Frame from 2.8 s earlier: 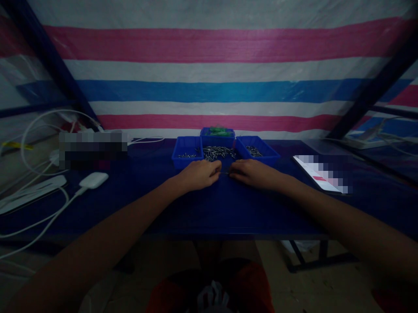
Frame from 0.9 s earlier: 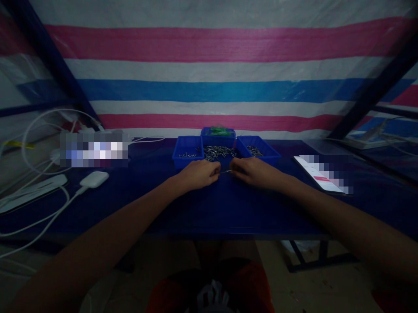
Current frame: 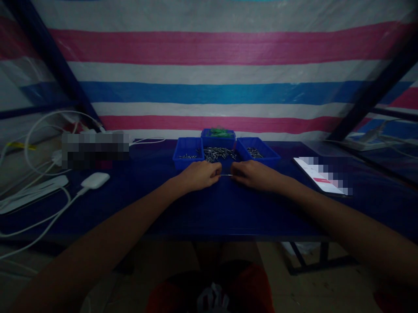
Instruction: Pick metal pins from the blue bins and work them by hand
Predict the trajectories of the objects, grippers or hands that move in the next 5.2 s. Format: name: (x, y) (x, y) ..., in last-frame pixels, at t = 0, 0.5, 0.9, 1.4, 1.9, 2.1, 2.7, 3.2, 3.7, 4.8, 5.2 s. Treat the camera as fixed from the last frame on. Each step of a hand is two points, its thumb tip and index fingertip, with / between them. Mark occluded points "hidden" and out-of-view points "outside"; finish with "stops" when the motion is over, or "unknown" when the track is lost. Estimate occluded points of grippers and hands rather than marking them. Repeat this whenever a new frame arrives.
left hand: (218, 178)/(218, 176) (219, 177)/(218, 177) (218, 175)/(217, 176) (219, 174)/(217, 175) (218, 176)/(217, 175) (218, 177)/(218, 176) (220, 173)/(218, 175) (218, 172)/(217, 174) (219, 171)/(219, 169) (208, 168)/(206, 169) (207, 171)/(206, 173)
right hand: (234, 178)/(234, 177) (234, 176)/(234, 177) (232, 174)/(235, 177) (233, 173)/(236, 177) (233, 175)/(235, 176) (234, 177)/(234, 176) (232, 172)/(235, 175) (231, 171)/(235, 177) (232, 173)/(232, 172) (230, 170)/(225, 168) (227, 178)/(223, 178)

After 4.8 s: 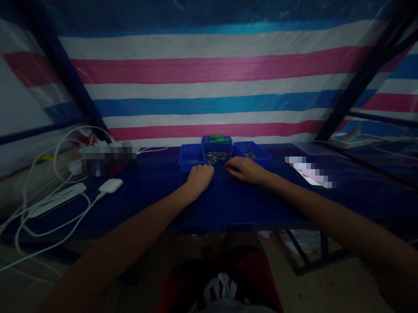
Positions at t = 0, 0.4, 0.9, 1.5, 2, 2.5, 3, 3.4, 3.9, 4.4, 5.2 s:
thin silver metal pin: hidden hidden hidden hidden hidden hidden hidden (214, 170) (223, 174) stops
left hand: (209, 171)/(208, 172) (208, 173)/(208, 175) (209, 174)/(207, 176) (212, 172)/(206, 175) (211, 172)/(205, 174) (213, 173)/(206, 175) (208, 172)/(205, 174) (208, 173)/(207, 172) (219, 177)/(219, 176) stops
right hand: (228, 171)/(224, 170) (226, 178)/(223, 178) (226, 179)/(223, 179) (227, 180)/(223, 179) (227, 180)/(223, 179) (227, 180)/(223, 179) (227, 180)/(223, 179) (227, 180)/(223, 179) (228, 177)/(225, 175) (227, 177)/(223, 174) (227, 176)/(225, 176)

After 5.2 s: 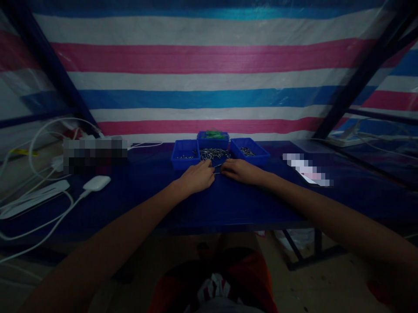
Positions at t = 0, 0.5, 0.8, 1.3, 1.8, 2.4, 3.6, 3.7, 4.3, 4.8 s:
left hand: (215, 175)/(213, 174) (215, 174)/(209, 172) (215, 174)/(210, 171) (214, 173)/(212, 173) (218, 169)/(218, 168) (219, 173)/(220, 169) (216, 173)/(215, 172) (217, 172)/(215, 172) (220, 171)/(221, 166) (221, 174)/(221, 171)
right hand: (223, 173)/(221, 174) (227, 168)/(227, 168) (227, 168)/(227, 168) (226, 174)/(225, 175) stops

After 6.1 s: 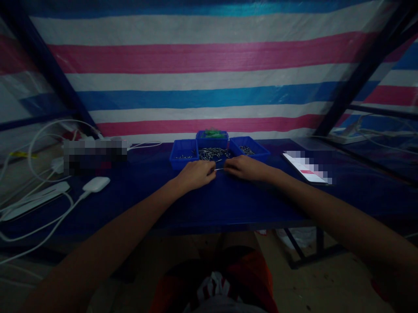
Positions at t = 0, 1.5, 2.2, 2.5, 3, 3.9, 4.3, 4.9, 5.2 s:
left hand: (214, 172)/(212, 174) (216, 168)/(213, 170) (218, 173)/(218, 170) (216, 174)/(215, 172) (214, 172)/(211, 174) (214, 168)/(212, 171) (214, 167)/(212, 169) (213, 171)/(213, 171) (217, 169)/(217, 167)

